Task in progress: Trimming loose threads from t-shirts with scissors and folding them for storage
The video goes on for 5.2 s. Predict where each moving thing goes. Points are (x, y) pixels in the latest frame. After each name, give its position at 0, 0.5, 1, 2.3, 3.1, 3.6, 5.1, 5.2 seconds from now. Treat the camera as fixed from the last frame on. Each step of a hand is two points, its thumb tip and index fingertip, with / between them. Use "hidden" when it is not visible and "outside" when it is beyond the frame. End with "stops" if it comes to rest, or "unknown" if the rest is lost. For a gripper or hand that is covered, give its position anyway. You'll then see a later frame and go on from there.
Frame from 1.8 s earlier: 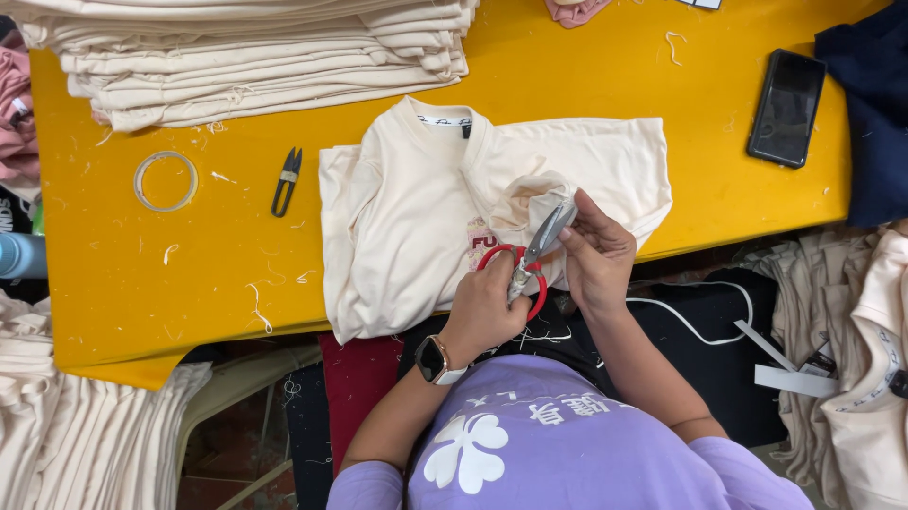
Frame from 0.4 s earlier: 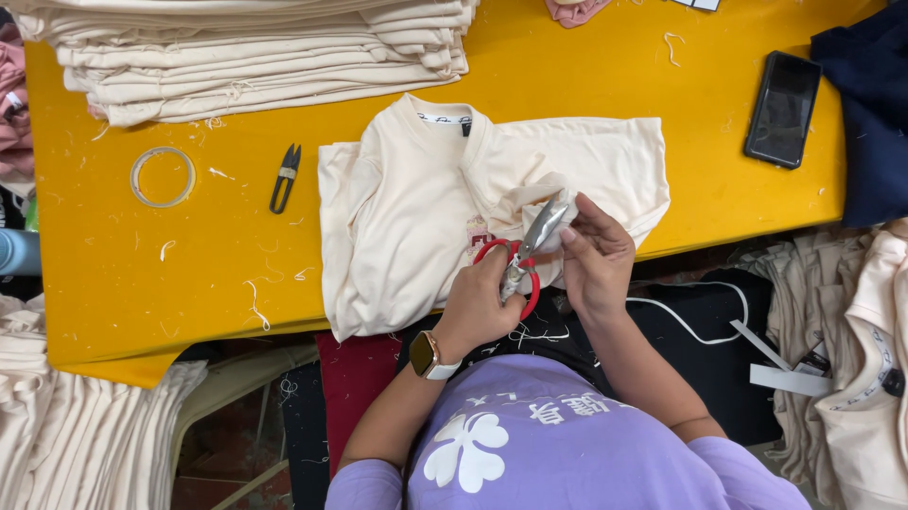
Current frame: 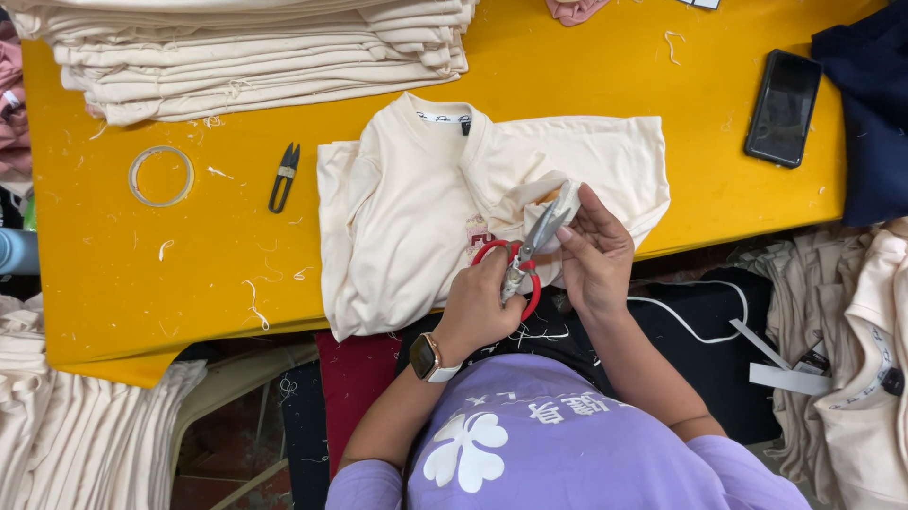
red-handled scissors: (522, 256) (517, 258) (508, 253) (472, 252) (463, 236) (497, 263) (517, 263) (517, 263)
left hand: (513, 296)/(510, 274) (504, 296)/(504, 274) (505, 296)/(500, 275) (456, 274)/(455, 247) (500, 251)/(488, 231) (491, 294)/(487, 278) (506, 305)/(502, 286) (507, 305)/(504, 285)
right hand: (557, 234)/(585, 187) (552, 234)/(581, 184) (554, 229)/(576, 189) (539, 230)/(558, 188) (534, 234)/(556, 190) (543, 230)/(571, 180) (546, 241)/(572, 191) (546, 242)/(571, 192)

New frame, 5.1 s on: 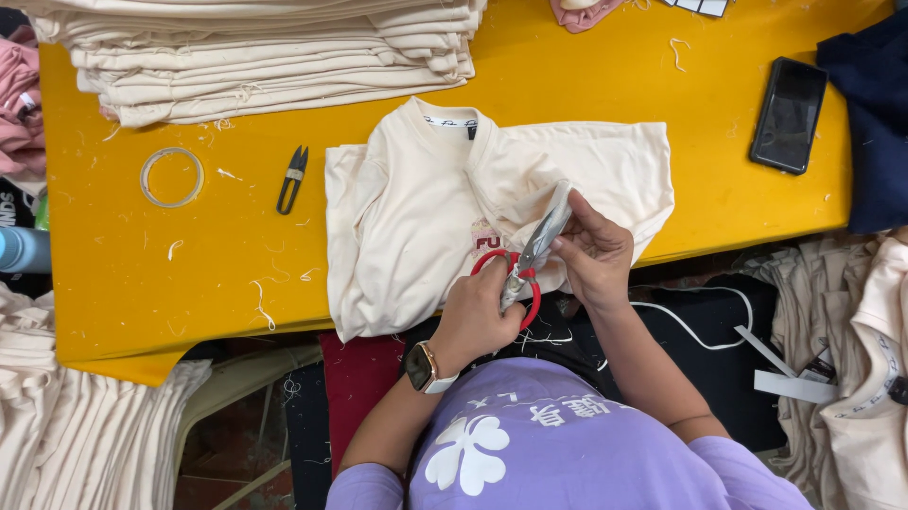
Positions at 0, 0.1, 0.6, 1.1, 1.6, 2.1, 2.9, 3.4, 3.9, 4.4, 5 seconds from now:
red-handled scissors: (522, 265) (523, 265) (526, 264) (526, 260) (492, 244) (461, 244) (226, 242) stops
cream t-shirt with red logo: (471, 214) (472, 214) (472, 214) (471, 215) (472, 216) (473, 209) (515, 211) (503, 199) (498, 202) (520, 213) (528, 205)
left hand: (511, 306)/(507, 287) (512, 306)/(509, 286) (515, 306)/(511, 286) (516, 302)/(513, 284) (525, 268)/(508, 248) (459, 279)/(444, 249) (382, 139)/(401, 131) (285, 133)/(275, 145) (288, 115)/(278, 98) (458, 167)/(460, 154) (479, 145)/(487, 137)
right hand: (552, 243)/(578, 194) (551, 244)/(577, 195) (555, 242)/(579, 197) (549, 247)/(575, 193) (559, 248)/(593, 173) (623, 201)/(631, 176) (473, 133)/(486, 45) (456, 113)/(461, 64) (393, 223)/(420, 138) (571, 120)/(577, 93) (547, 249)/(548, 254)

